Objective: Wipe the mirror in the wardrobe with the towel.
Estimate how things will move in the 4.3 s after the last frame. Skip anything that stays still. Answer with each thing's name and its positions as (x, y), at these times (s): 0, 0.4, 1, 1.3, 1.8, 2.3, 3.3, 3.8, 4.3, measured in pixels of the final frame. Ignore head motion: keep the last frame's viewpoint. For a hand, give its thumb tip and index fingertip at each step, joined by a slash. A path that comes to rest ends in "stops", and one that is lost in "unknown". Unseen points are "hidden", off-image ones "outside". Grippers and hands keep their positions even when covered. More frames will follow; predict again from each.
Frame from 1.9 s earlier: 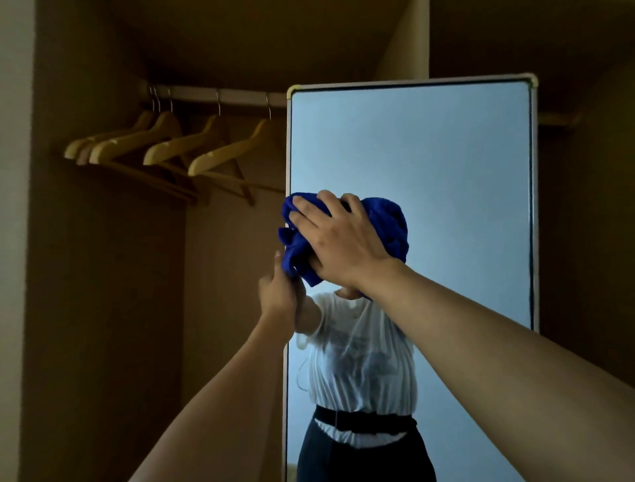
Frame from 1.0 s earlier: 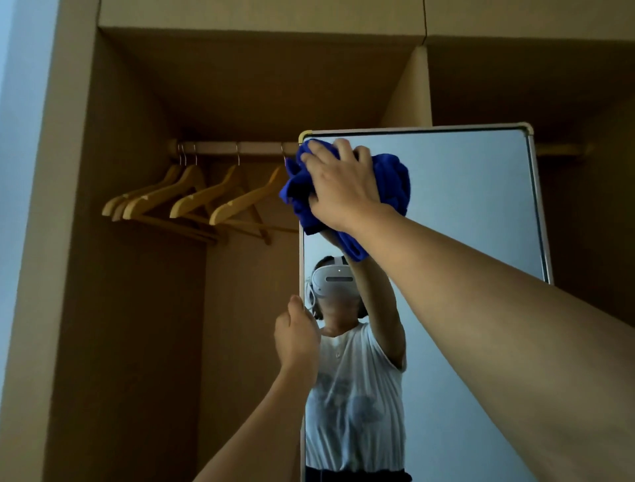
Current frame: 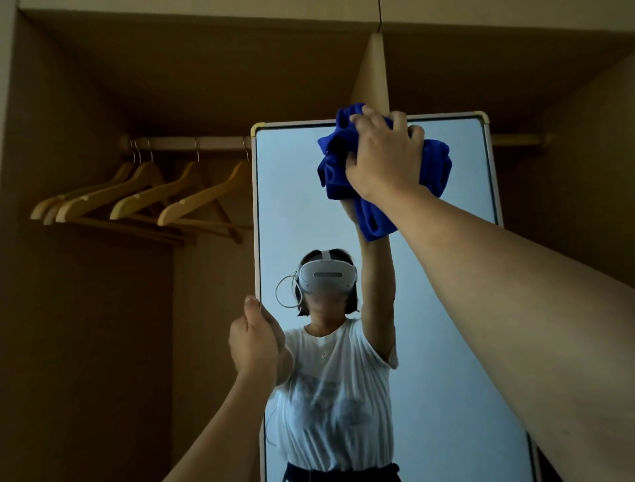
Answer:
blue towel: (362, 159) (435, 165) (472, 194) (469, 236) (345, 273) (400, 236) (330, 291) (345, 390) (385, 326)
tall framed mirror: (389, 388) (385, 388) (382, 385) (383, 386) (383, 387) (387, 380) (390, 380) (388, 374) (383, 379)
left hand: (244, 296)/(268, 320) (243, 296)/(268, 320) (242, 297)/(264, 315) (241, 297)/(266, 319) (242, 297)/(265, 320) (241, 296)/(268, 321) (249, 321)/(277, 358) (247, 333)/(266, 363) (244, 333)/(261, 359)
right hand: (351, 149)/(356, 117) (410, 143)/(422, 112) (449, 171)/(474, 147) (435, 222)/(458, 190) (327, 289)/(325, 245) (366, 228)/(381, 192) (319, 306)/(313, 263) (334, 417)/(322, 365) (381, 346)/(377, 300)

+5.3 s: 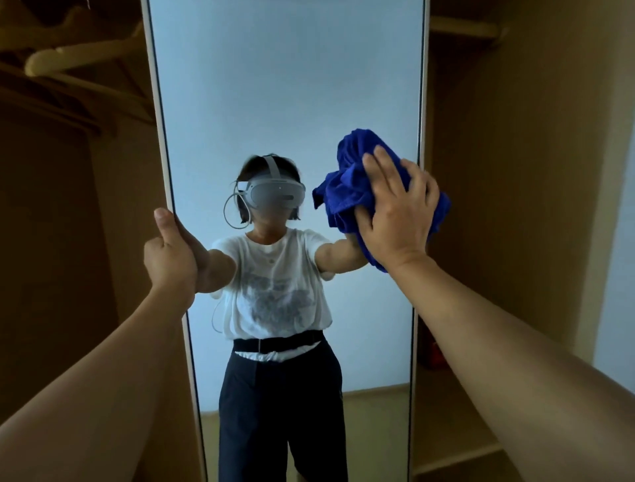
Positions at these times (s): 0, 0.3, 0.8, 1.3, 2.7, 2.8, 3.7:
blue towel: (382, 194) (387, 253) (399, 230) (377, 296) (235, 324) (233, 345) (247, 478)
tall framed mirror: (298, 248) (294, 248) (296, 256) (296, 249) (304, 269) (306, 273) (313, 311)
left hand: (155, 211)/(176, 231) (155, 211)/(177, 231) (155, 211)/(181, 236) (156, 210)/(183, 237) (176, 267)/(216, 285) (177, 269)/(213, 292) (179, 306)/(203, 311)
right hand: (360, 199)/(371, 157) (362, 258)/(391, 222) (379, 221)/(408, 192) (355, 296)/(384, 265) (214, 331)/(221, 295) (212, 353)/(214, 315) outside/(215, 467)

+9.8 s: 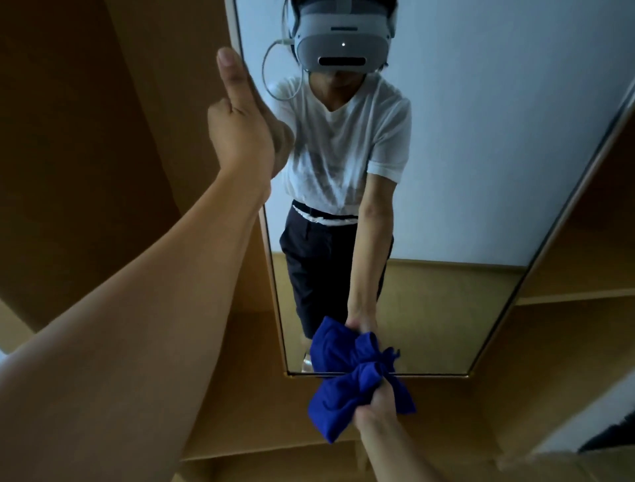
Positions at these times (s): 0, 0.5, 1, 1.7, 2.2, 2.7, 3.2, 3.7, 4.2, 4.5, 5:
blue towel: hidden hidden (523, 322) outside outside outside outside outside hidden hidden hidden

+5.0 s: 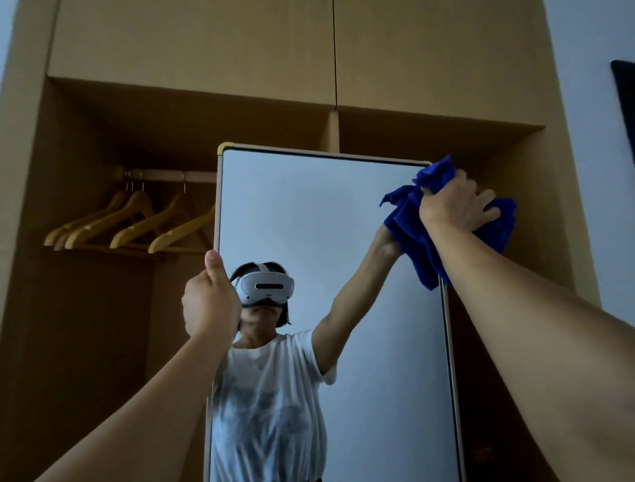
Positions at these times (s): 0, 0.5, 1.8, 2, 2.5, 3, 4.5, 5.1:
blue towel: (446, 219) (358, 170) (276, 171) (325, 174) (396, 185) (283, 174) (246, 333) (246, 350)
tall framed mirror: (332, 407) (330, 391) (325, 376) (328, 376) (328, 377) (326, 380) (334, 432) (333, 410)
left hand: (204, 249)/(225, 287) (207, 249)/(227, 287) (215, 253)/(233, 288) (214, 251)/(232, 289) (213, 251)/(229, 291) (213, 252)/(228, 291) (220, 313)/(219, 303) (198, 327)/(195, 307)
right hand: (428, 186)/(453, 181) (318, 149)/(330, 141) (235, 145)/(261, 142) (287, 148)/(305, 145) (364, 161)/(389, 163) (234, 149)/(257, 147) (239, 346)/(255, 296) (430, 328)/(446, 331)

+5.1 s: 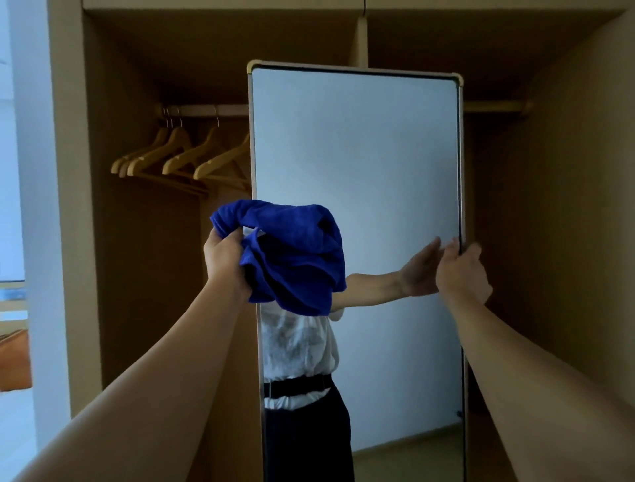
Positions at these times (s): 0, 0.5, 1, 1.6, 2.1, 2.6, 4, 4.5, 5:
blue towel: (283, 253) (271, 269) (271, 285) (261, 308) (259, 402) (253, 425) outside outside outside
tall framed mirror: (360, 313) (369, 308) (369, 303) (372, 288) (374, 280) (366, 292) (382, 324) (382, 334) (381, 357)
left hand: (242, 234)/(237, 216) (222, 256)/(218, 245) (227, 247)/(222, 245) (270, 257)/(257, 259) (276, 351)/(269, 341) (276, 373)/(268, 359) outside/(275, 473) outside outside
right hand: (454, 240)/(471, 246) (478, 247)/(467, 257) (479, 247)/(470, 256) (476, 246)/(468, 254) (476, 248)/(468, 251) (476, 307)/(466, 312) (480, 406)/(473, 405) outside outside

